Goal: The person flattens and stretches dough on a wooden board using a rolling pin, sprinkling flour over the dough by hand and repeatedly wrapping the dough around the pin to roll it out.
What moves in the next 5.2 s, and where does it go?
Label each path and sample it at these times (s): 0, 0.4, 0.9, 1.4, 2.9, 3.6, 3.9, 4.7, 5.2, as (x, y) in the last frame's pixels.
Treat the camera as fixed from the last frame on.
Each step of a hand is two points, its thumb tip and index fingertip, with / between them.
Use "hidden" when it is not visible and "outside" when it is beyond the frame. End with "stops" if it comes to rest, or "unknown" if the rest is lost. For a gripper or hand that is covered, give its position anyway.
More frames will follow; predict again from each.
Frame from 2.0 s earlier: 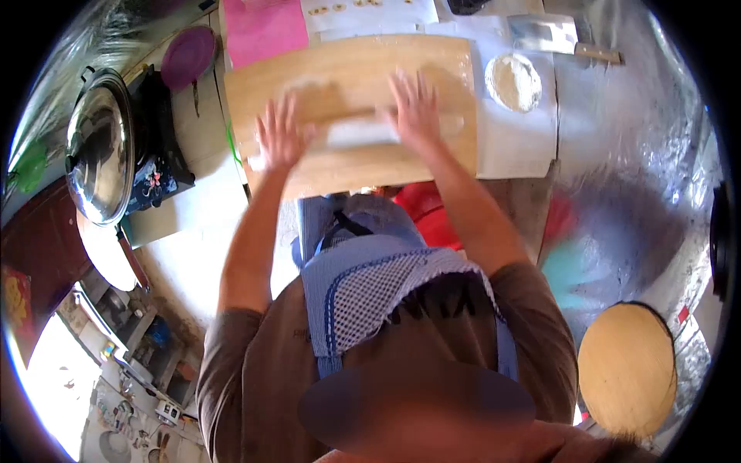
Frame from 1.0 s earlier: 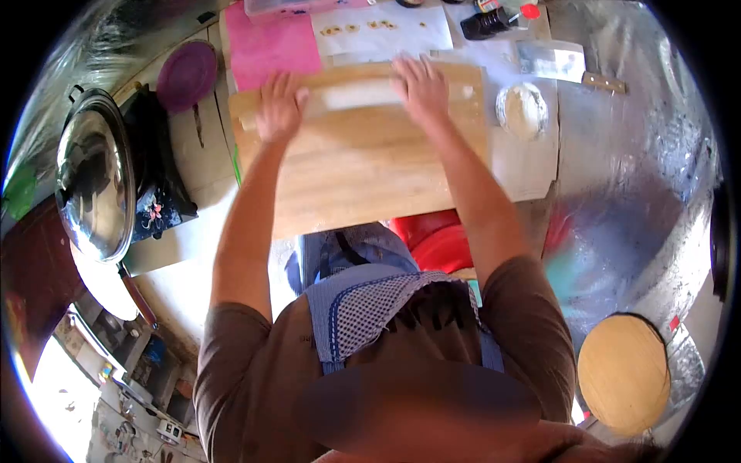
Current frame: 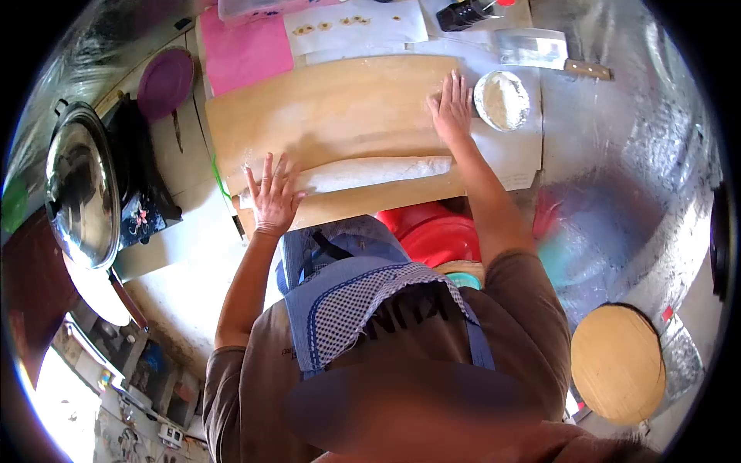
long wooden rolling pin: (345, 175) (344, 176) (339, 143) (330, 91) (341, 179) (339, 135) (339, 135) (341, 143) (335, 119)
sheet of white dough: (347, 174) (344, 176) (339, 140) (331, 91) (339, 135) (336, 115) (338, 119) (341, 143) (334, 104)
left hand: (304, 189)/(297, 163) (319, 209)/(312, 179) (297, 131)/(268, 107) (269, 95)/(253, 69) (280, 182)/(255, 160) (240, 121)/(222, 103) (285, 156)/(287, 135) (314, 174)/(298, 141) (274, 135)/(261, 112)
right hand: (417, 98)/(438, 75) (365, 176)/(363, 146) (375, 109)/(393, 81) (384, 74)/(392, 47) (399, 173)/(400, 147) (414, 90)/(425, 66) (379, 139)/(367, 119) (373, 154)/(374, 120) (382, 118)/(384, 86)

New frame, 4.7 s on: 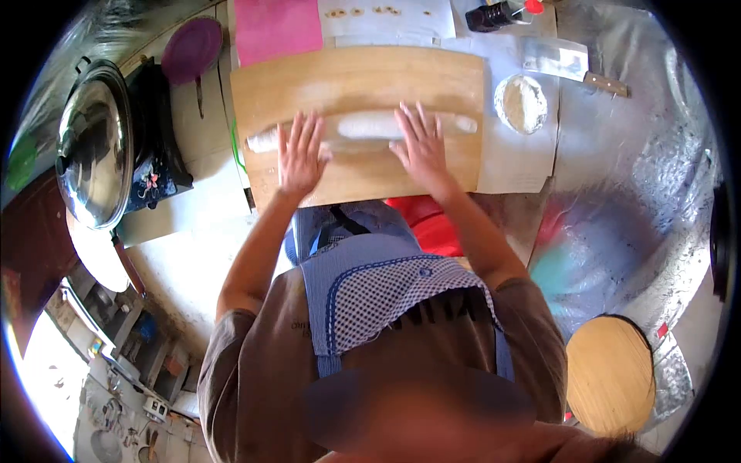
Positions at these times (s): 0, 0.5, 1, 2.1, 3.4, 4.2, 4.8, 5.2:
long wooden rolling pin: (362, 125) (359, 101) (368, 181) (360, 144) (369, 163) (365, 159) (363, 146) (365, 119)
sheet of white dough: (362, 125) (359, 86) (367, 155) (362, 135) (369, 163) (366, 142) (364, 135) (367, 119)
left hand: (333, 152)/(321, 118) (297, 110)/(287, 86) (340, 210)/(328, 179) (344, 168)/(336, 133) (300, 181)/(295, 158) (350, 185)/(336, 152) (312, 150)/(292, 122) (303, 115)/(283, 86)
right hand: (393, 139)/(398, 106) (405, 106)/(410, 75) (383, 202)/(388, 173) (382, 157)/(387, 127) (415, 172)/(416, 147) (397, 174)/(401, 146) (416, 145)/(421, 122) (416, 108)/(428, 80)

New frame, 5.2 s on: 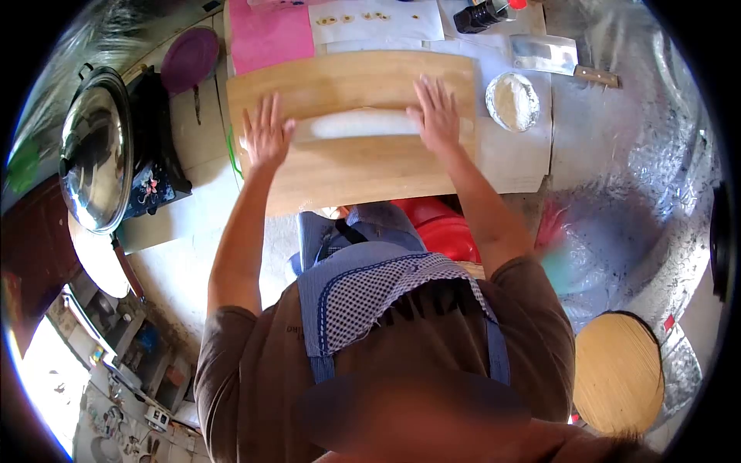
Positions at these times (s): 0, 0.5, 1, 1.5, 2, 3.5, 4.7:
long wooden rolling pin: (357, 123) (362, 180) (352, 118) (348, 124) (345, 135) (350, 112) (360, 162)
sheet of white dough: (359, 123) (362, 167) (351, 99) (346, 107) (344, 113) (350, 108) (353, 124)
left hand: (297, 120)/(277, 93) (296, 200)/(294, 180) (289, 137)/(276, 107) (328, 103)/(300, 80) (304, 132)/(279, 101) (302, 119)/(295, 91) (301, 124)/(283, 99)
right hand: (407, 110)/(417, 82) (419, 187)/(416, 165) (408, 124)/(412, 96) (370, 97)/(382, 71) (406, 110)/(411, 84) (386, 117)/(392, 86) (398, 93)/(407, 74)

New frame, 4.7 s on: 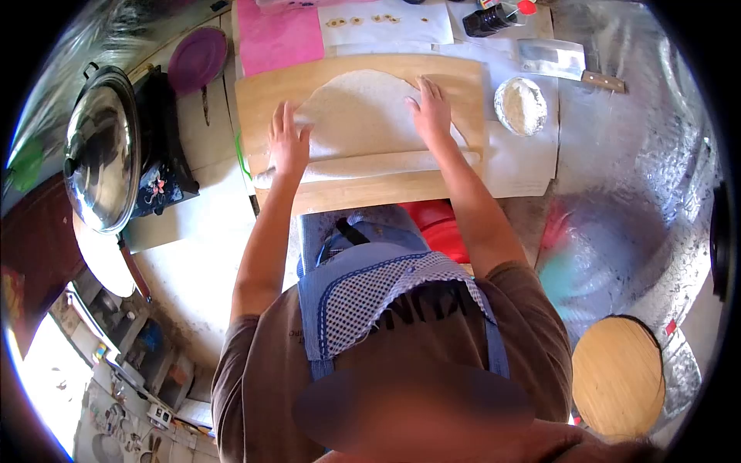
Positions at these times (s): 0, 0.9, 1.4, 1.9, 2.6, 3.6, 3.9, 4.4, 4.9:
long wooden rolling pin: (368, 164) (368, 164) (367, 149) (363, 144) (363, 139) (375, 173) (380, 185) (375, 186) (372, 186)
sheet of white dough: (364, 127) (365, 128) (363, 111) (362, 107) (364, 112) (365, 120) stops
left hand: (311, 126)/(293, 101) (321, 97)/(314, 92) (338, 135)/(330, 111) (319, 137)/(299, 108) (282, 166)/(285, 144) (307, 191)/(305, 174) (316, 200)/(315, 181) (327, 203)/(326, 183) (354, 205)/(356, 180)
right hand: (408, 96)/(417, 77) (398, 86)/(403, 77) (381, 133)/(384, 107) (398, 120)/(407, 93) (440, 154)/(438, 131) (435, 179)/(435, 161) (448, 189)/(447, 172) (451, 188)/(448, 172) (458, 187)/(457, 172)

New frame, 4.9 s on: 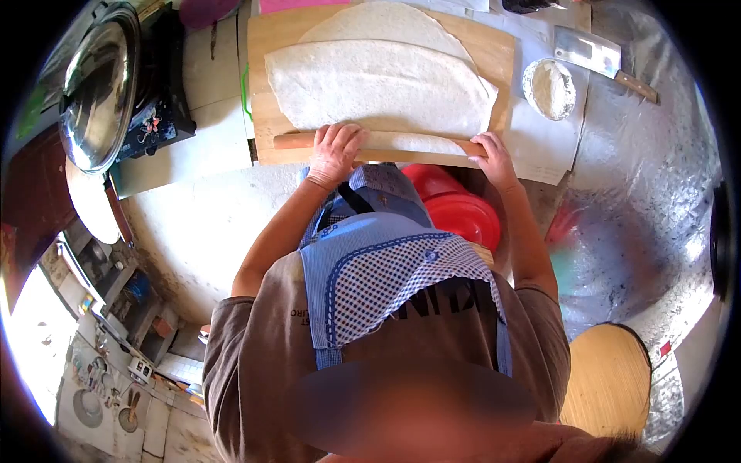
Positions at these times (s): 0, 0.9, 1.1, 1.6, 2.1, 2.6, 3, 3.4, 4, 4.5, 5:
long wooden rolling pin: (382, 141) (392, 148) (391, 151) (385, 152) (389, 149) (391, 152) (389, 151) (390, 152) (386, 144) (388, 105) (377, 141)
sheet of white dough: (382, 79) (384, 80) (384, 80) (384, 80) (384, 80) (384, 80) (384, 80) (384, 80) (384, 80) (387, 65) (386, 84)
left hand: (361, 158)/(366, 131) (357, 156)/(364, 141) (353, 160)/(362, 145) (354, 165)/(363, 149) (353, 161)/(364, 145) (353, 166)/(363, 153) (354, 164)/(363, 151) (354, 166)/(363, 151) (353, 151)/(363, 135) (362, 113)/(368, 87) (341, 151)/(348, 129)
right hand: (474, 156)/(475, 140) (549, 99)/(550, 92) (531, 88)/(530, 79) (370, 79)/(357, 73) (490, 88)/(482, 80) (493, 121)/(488, 112) (351, 45)/(337, 35) (361, 89)/(373, 54) (447, 100)/(459, 71) (419, 120)/(421, 93) (410, 153)/(413, 135)

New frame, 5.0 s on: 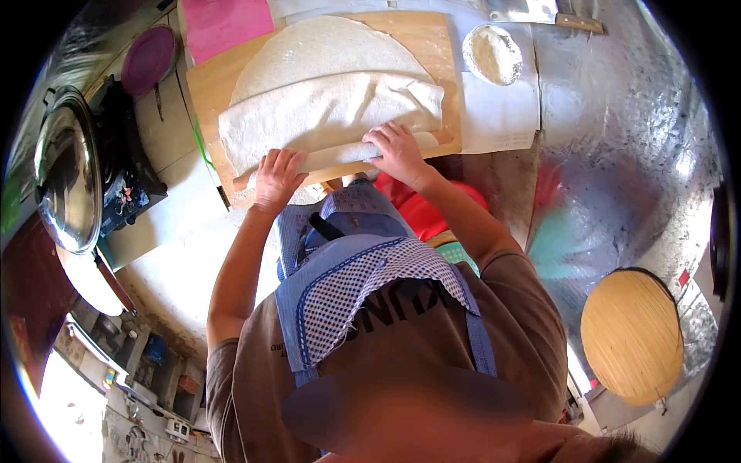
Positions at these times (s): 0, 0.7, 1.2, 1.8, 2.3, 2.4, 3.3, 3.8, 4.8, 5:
long wooden rolling pin: (337, 156) (339, 164) (346, 166) (344, 164) (340, 164) (340, 165) (340, 164) (340, 165) (326, 170) (321, 173)
left hand: (303, 176)/(303, 153) (309, 181)/(311, 160) (316, 185)/(314, 161) (323, 185)/(319, 160) (320, 180)/(318, 155) (318, 183)/(317, 158) (312, 182)/(314, 160) (318, 180)/(312, 159) (313, 187)/(311, 166) (312, 190)/(312, 169)
right hand: (371, 160)/(368, 141) (377, 168)/(376, 150) (392, 165)/(387, 147) (387, 77)/(385, 69) (330, 42)/(337, 25) (329, 42)/(335, 25) (384, 102)/(376, 74) (480, 50)/(478, 38) (376, 105)/(367, 85) (324, 108)/(323, 73)

